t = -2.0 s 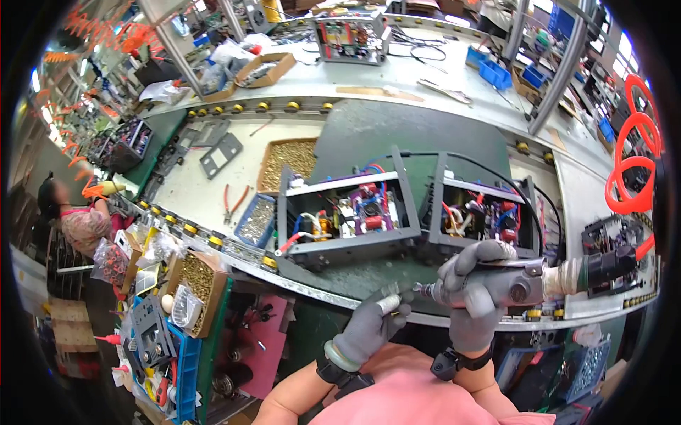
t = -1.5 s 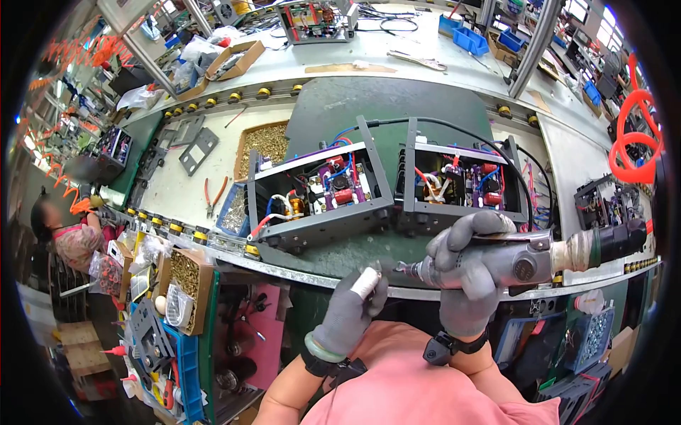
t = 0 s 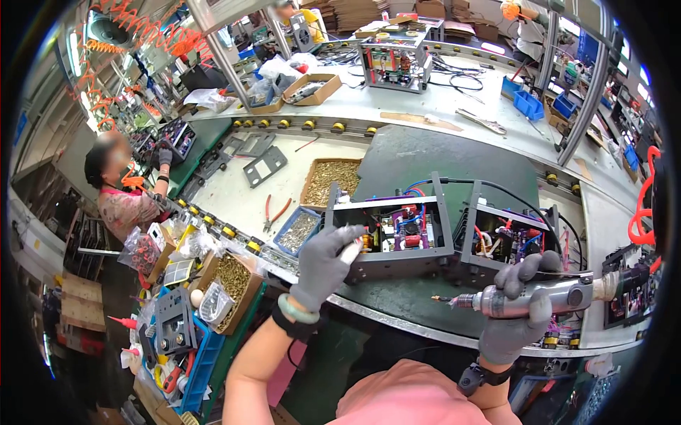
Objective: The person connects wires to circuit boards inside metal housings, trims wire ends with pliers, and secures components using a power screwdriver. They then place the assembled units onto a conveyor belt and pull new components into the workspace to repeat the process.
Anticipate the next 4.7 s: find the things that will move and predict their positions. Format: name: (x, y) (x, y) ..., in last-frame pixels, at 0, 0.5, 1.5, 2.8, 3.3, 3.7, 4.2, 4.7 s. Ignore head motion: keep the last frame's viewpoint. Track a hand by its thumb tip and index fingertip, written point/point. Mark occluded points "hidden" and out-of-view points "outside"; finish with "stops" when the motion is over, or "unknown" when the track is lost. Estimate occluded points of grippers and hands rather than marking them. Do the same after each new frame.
silver pneumatic screwdriver: (548, 295) (550, 284) (448, 222) (446, 210) (449, 220) (377, 193) (443, 185) (555, 258)
left hand: (355, 246)/(359, 230) (364, 251)/(350, 249) (369, 253)/(369, 249) (372, 251)/(365, 248) (372, 250)/(367, 249) (374, 252)/(387, 234) (373, 248)/(367, 243) (400, 220)/(391, 217)
right hand: (543, 297)/(547, 249) (526, 287)/(534, 241) (400, 239)/(398, 206) (399, 224)/(408, 190) (400, 236)/(408, 203) (349, 216)/(355, 193) (389, 203)/(392, 179) (517, 267)/(529, 230)

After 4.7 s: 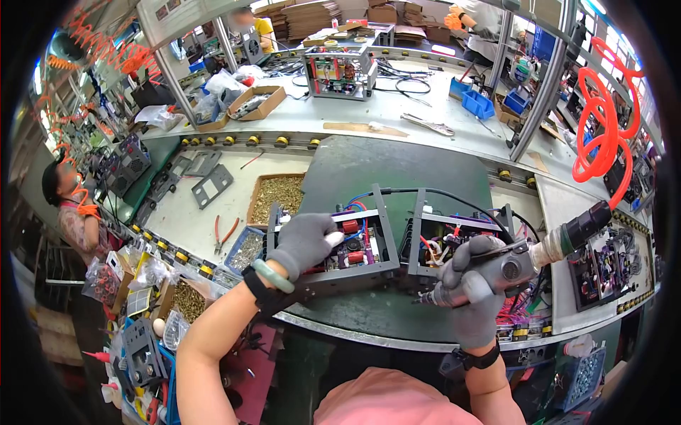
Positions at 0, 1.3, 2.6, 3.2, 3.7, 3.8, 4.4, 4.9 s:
silver pneumatic screwdriver: (505, 269) (520, 295) (552, 316) (566, 331) (580, 323) (588, 321) (583, 316) (579, 315)
small brass screw: hidden hidden hidden hidden (487, 304) (502, 302) (504, 307) (502, 314)
left hand: (342, 237)/(333, 234) (345, 229)/(339, 213) (414, 315)/(427, 314) (459, 308)/(472, 321) (475, 295)/(483, 291) (468, 283)/(467, 273) (467, 247)/(453, 230) (456, 231)/(445, 228)
right hand: (464, 282)/(474, 242) (493, 304)/(496, 272) (538, 320)/(543, 272) (551, 329)/(568, 293) (571, 319)/(580, 283) (582, 316)/(590, 281) (577, 309)/(580, 281) (568, 310)/(578, 282)

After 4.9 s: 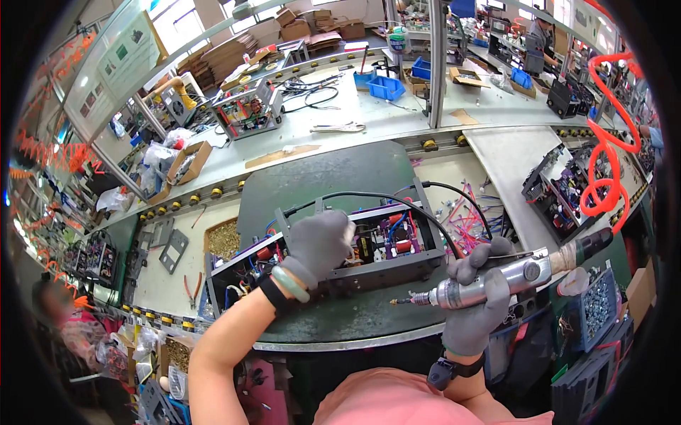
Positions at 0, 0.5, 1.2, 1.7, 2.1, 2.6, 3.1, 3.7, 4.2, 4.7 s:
silver pneumatic screwdriver: (513, 276) (506, 278) (475, 195) (441, 178) (438, 182) (412, 209) (355, 165) (471, 211) (491, 301) (482, 314)
left hand: (351, 228)/(341, 228) (377, 239)/(360, 240) (355, 248)/(357, 238) (354, 248)/(354, 240) (355, 249)/(353, 241) (360, 251)/(356, 244) (361, 244)/(357, 234) (341, 288)/(360, 286) (366, 307)/(380, 301) (363, 296)/(376, 309)
right hand: (490, 277)/(499, 237) (477, 282)/(486, 238) (438, 190)/(452, 162) (410, 176)/(421, 158) (409, 183)/(419, 165) (374, 214)/(378, 198) (340, 188)/(343, 171) (396, 229)/(404, 189) (464, 306)/(478, 250) (441, 319)/(464, 272)

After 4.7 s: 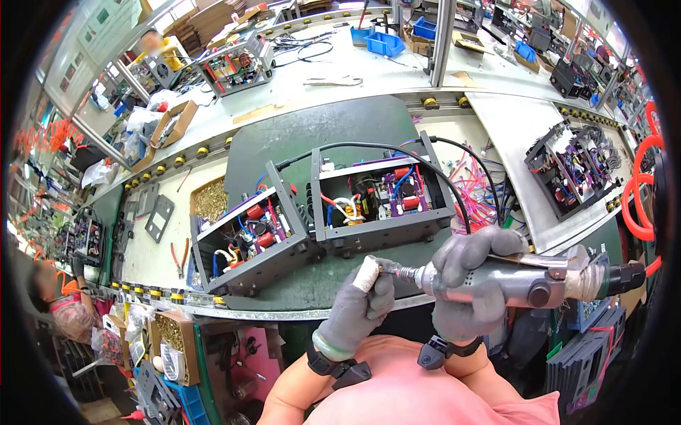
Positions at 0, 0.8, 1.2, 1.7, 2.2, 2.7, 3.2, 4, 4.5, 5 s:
silver pneumatic screwdriver: (521, 282) (548, 256) (552, 253) (542, 247) (540, 231) (503, 177) (467, 177) (438, 179) (332, 273) (333, 290)
small brass screw: hidden (398, 263) (421, 271) (413, 276) (419, 254) (388, 194) hidden hidden hidden hidden
left hand: (370, 258)/(384, 274) (339, 212)/(339, 193) (354, 165)/(361, 148) (374, 199)/(361, 194) (348, 216)/(340, 216) (362, 217)/(354, 219) (367, 218)/(359, 218) (305, 231)/(304, 224) (161, 311)/(159, 304) (205, 268)/(204, 267)
right hand: (478, 288)/(499, 233) (533, 252)/(534, 201) (531, 252)/(535, 207) (516, 248)/(519, 204) (521, 228)/(521, 192) (473, 180)/(480, 142) (422, 182)/(429, 155) (397, 189)/(400, 158) (315, 290)/(304, 271) (308, 300)/(302, 282)

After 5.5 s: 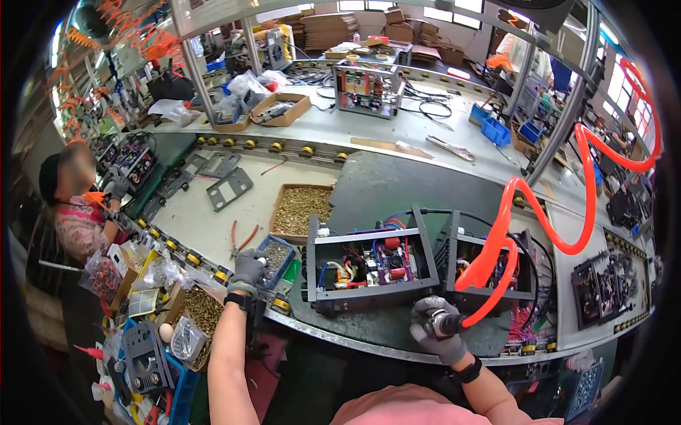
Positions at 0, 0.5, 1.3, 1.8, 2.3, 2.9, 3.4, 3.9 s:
silver pneumatic screwdriver: (439, 322) (498, 283) (472, 287) (448, 259) (396, 253) (399, 243) (411, 252) (418, 274)
left hand: (262, 260)/(267, 256) (257, 272)/(264, 259) (336, 295)/(358, 300) (322, 287)/(340, 290) (295, 286)/(313, 297) (298, 283)/(310, 290) (296, 281)/(314, 288) (301, 276)/(320, 292)
right hand: (412, 329)/(419, 309) (455, 313)/(465, 262) (442, 308)/(440, 246) (410, 274)/(418, 220) (352, 288)/(351, 228) (363, 275)/(355, 213) (377, 278)/(372, 216) (377, 300)/(378, 233)

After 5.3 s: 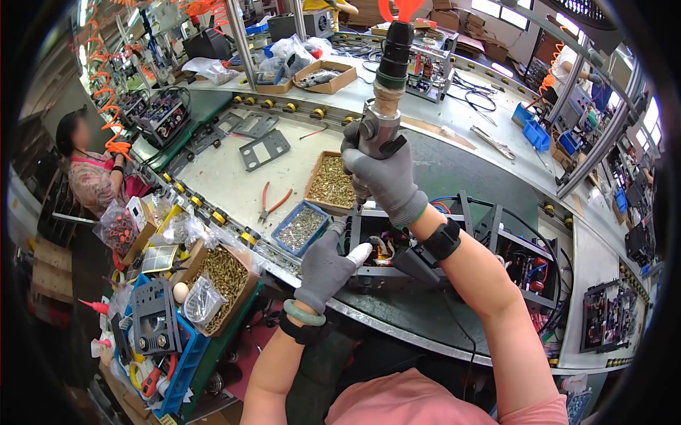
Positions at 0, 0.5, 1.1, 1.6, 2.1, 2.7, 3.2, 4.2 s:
silver pneumatic screwdriver: (378, 130) (367, 136) (363, 132) (378, 129) (530, 151) (588, 331) (611, 219) (555, 175)
left hand: (369, 247)/(346, 222) (370, 248)/(345, 221) (321, 300)/(326, 286) (326, 286)/(334, 273) (379, 302)/(386, 290) (494, 304)/(502, 317) (502, 243)/(493, 208) (502, 253)/(488, 230)
right hand: (346, 152)/(351, 141) (339, 155)/(345, 144) (339, 154)/(348, 145) (348, 155)/(350, 142) (475, 168)/(471, 135) (582, 333)/(584, 297) (592, 218)/(595, 193) (532, 182)/(534, 169)

